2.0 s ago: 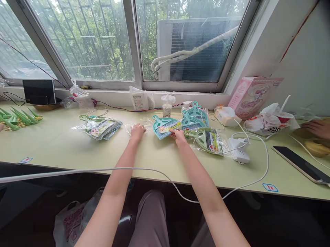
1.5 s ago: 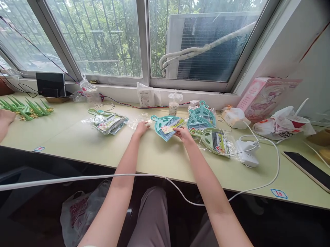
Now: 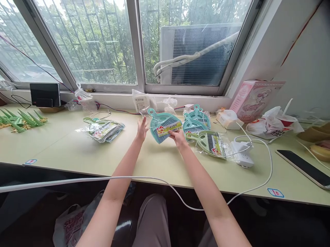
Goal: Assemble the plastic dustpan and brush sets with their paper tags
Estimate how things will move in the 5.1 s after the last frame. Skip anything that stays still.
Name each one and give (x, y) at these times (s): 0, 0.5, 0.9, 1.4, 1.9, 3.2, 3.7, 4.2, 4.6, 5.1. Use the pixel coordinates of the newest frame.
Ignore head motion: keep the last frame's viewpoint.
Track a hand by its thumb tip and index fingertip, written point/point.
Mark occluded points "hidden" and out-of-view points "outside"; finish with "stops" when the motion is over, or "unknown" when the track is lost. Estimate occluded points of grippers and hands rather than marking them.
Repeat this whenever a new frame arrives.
teal dustpan and brush set with tag: (164, 126) (174, 120) (169, 121) (170, 121) (173, 119) (164, 125) (168, 127) (170, 119) (162, 119) (126, 131)
clear plastic bag: (157, 114) (173, 116) (169, 118) (170, 119) (173, 118) (162, 125) (167, 127) (170, 119) (162, 119) (126, 131)
left hand: (147, 116)/(146, 115) (167, 126)/(171, 124) (167, 128)/(166, 123) (169, 130)/(167, 122) (171, 129)/(171, 124) (159, 133)/(158, 133) (161, 129)/(163, 131) (161, 124)/(158, 120) (152, 123)/(153, 123) (115, 135)/(115, 133)
right hand: (167, 130)/(170, 129) (175, 126)/(178, 123) (171, 130)/(174, 125) (171, 130)/(173, 126) (173, 129)/(177, 124) (171, 127)/(172, 128) (178, 128)/(182, 123) (179, 124)/(183, 119) (180, 122)/(179, 118) (176, 123)/(172, 123)

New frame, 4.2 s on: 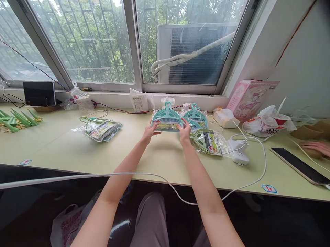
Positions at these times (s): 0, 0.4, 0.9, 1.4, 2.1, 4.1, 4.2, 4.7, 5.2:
teal dustpan and brush set with tag: (167, 119) (160, 118) (124, 130) (116, 129) (105, 127) (108, 133) stops
clear plastic bag: (167, 119) (160, 118) (124, 130) (116, 129) (105, 127) (108, 133) stops
green dustpan: (205, 141) (205, 141) (205, 141) (205, 141) (205, 141) (165, 119) (161, 118) (155, 124) (154, 126)
green brush with gray bristles: (206, 141) (206, 141) (206, 141) (206, 141) (206, 141) (167, 119) (162, 119) (156, 124) (154, 127)
colorful paper tag: (213, 143) (213, 143) (213, 143) (213, 143) (213, 143) (173, 120) (167, 123) (159, 130) (158, 133)
clear plastic bag: (218, 143) (218, 143) (218, 143) (218, 143) (218, 143) (172, 117) (163, 118) (157, 129) (154, 127)
left hand: (159, 123)/(156, 119) (149, 122)/(151, 122) (113, 135)/(112, 133) unknown
right hand: (177, 124)/(181, 118) (177, 121)/(177, 117) (174, 122)/(169, 122) (171, 123)/(167, 127) (172, 131)/(169, 126) (156, 132)/(156, 122) (166, 127)/(169, 118) (167, 126)/(167, 126) (162, 129)/(164, 127)

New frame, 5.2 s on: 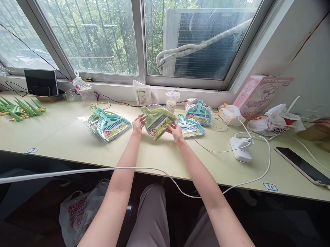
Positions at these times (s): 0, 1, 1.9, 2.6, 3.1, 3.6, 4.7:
green dustpan: (158, 121) (155, 115) (169, 115) (171, 118) (152, 110) hidden (148, 118)
green brush with gray bristles: (158, 121) (155, 117) (171, 116) (173, 120) (171, 123) (173, 139) (183, 128)
colorful paper tag: (162, 128) (167, 134) (171, 135) (174, 136) stops
clear plastic bag: (158, 121) (140, 120) (145, 118) stops
left hand: (139, 114)/(143, 115) (143, 112)/(146, 112) (165, 125)/(164, 115) (163, 128)/(166, 117) (137, 113)/(142, 111) unknown
right hand: (165, 124)/(168, 122) (171, 128)/(167, 125) (166, 121)/(170, 115) (168, 122)/(169, 121) (174, 117)/(173, 117) (172, 128)/(176, 132) (187, 117)/(185, 116)

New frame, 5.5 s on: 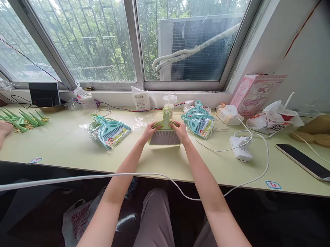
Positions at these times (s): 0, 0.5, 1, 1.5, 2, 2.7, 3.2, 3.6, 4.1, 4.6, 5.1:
green dustpan: (164, 132) (165, 134) (158, 124) (150, 122) (148, 121) (159, 123) (163, 123) (163, 123) (163, 123) (170, 123) (170, 125)
green brush with gray bristles: (166, 131) (165, 132) (158, 125) (151, 123) (149, 121) (159, 123) (163, 123) (164, 122) (163, 122) (170, 122) (170, 124)
colorful paper tag: (173, 138) (173, 138) (173, 138) (174, 137) (175, 136) (169, 126) (170, 128) (170, 128) (170, 128) (175, 127) (176, 127)
left hand: (163, 126)/(164, 123) (162, 127)/(163, 125) (152, 121)/(151, 119) (148, 124)/(144, 120) (146, 123)/(143, 118) (157, 125)/(153, 119) (165, 131)/(160, 119) (165, 130)/(159, 118) (163, 131)/(159, 119) (156, 124)/(157, 121) (156, 131)/(151, 127)
right hand: (169, 122)/(168, 120) (168, 124)/(168, 122) (176, 126)/(177, 125) unknown

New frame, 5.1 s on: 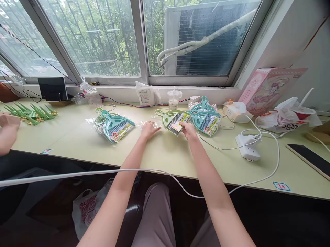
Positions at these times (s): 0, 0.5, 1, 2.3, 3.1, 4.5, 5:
green dustpan: (174, 121) (175, 126) (172, 125) (173, 116) (176, 114) (180, 114) (175, 112)
green brush with gray bristles: (174, 120) (174, 126) (172, 124) (173, 116) (176, 114) (180, 113) (175, 112)
clear plastic bag: (145, 124) (143, 123) (149, 116) (158, 102) (172, 112) (176, 111) (172, 111)
left hand: (160, 127)/(155, 123) (152, 129)/(152, 125) (154, 121)/(158, 117) (152, 111)/(152, 111) (175, 126)/(157, 112) (172, 123)/(166, 113) (170, 115)/(172, 115)

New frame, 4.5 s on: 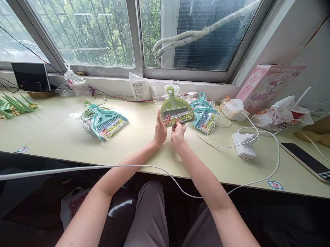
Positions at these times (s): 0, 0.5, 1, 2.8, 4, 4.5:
green dustpan: (176, 110) (171, 108) (174, 112) (161, 118) (170, 114) (157, 118)
green brush with gray bristles: (176, 110) (171, 108) (175, 112) (161, 117) (170, 114) (157, 117)
colorful paper tag: (178, 119) (176, 117) (177, 119) (162, 124) (170, 123) (159, 127)
clear plastic bag: (174, 106) (169, 106) (174, 112) (160, 118) (170, 116) (157, 119)
left hand: (168, 120)/(161, 109) (166, 111)/(168, 112) (175, 125)/(171, 122) (157, 126)/(155, 122) (164, 122)/(161, 118) (150, 125)/(148, 124)
right hand: (177, 118)/(179, 115) (174, 116)/(176, 112) (175, 118)/(176, 118) (172, 118)/(171, 120) (175, 117)/(177, 114) (169, 120)/(167, 118)

